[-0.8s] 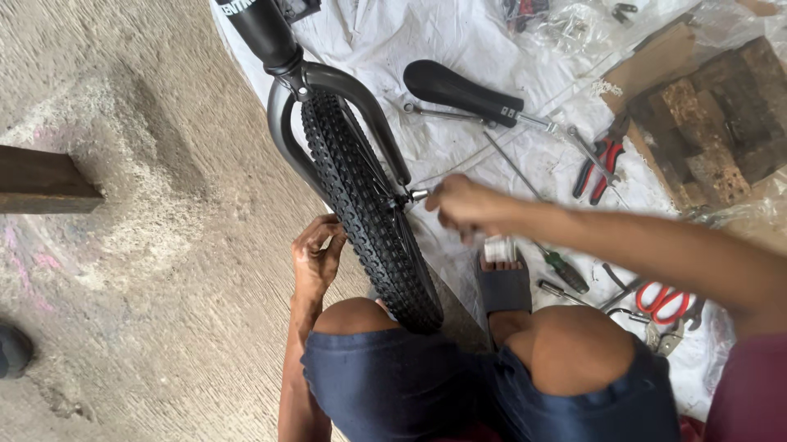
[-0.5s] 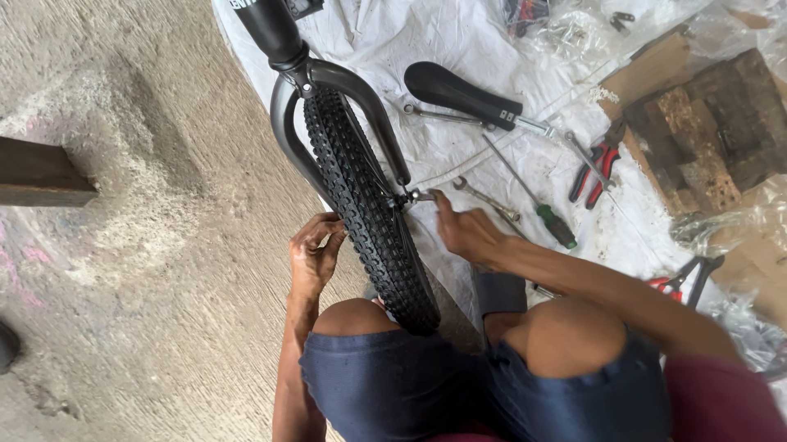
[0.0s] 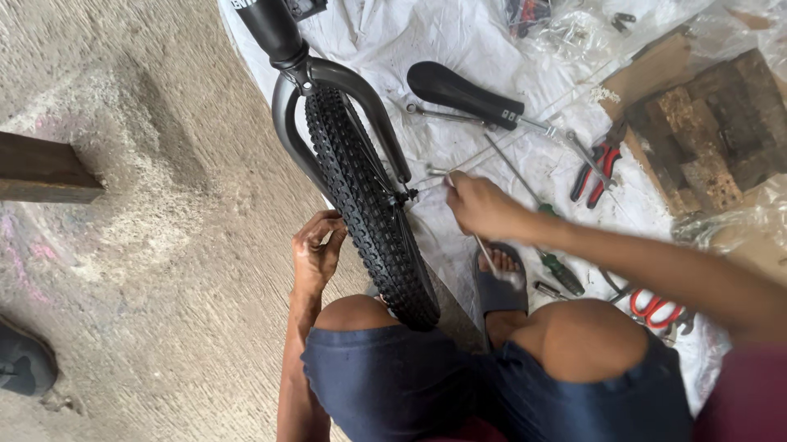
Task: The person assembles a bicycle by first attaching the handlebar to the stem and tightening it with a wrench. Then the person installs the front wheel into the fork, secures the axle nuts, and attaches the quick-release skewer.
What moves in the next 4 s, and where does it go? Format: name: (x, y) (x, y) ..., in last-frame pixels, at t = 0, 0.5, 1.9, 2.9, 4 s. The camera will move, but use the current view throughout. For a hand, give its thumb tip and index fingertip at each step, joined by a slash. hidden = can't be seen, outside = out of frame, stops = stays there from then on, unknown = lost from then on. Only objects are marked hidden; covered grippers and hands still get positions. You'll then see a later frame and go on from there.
silver socket wrench: (472, 230) (462, 224) (445, 213) (463, 219) (450, 214)
right hand: (439, 195)/(447, 203) (425, 203)/(430, 203) (422, 204)/(418, 173) (431, 204)/(428, 206) (424, 211)/(426, 190)

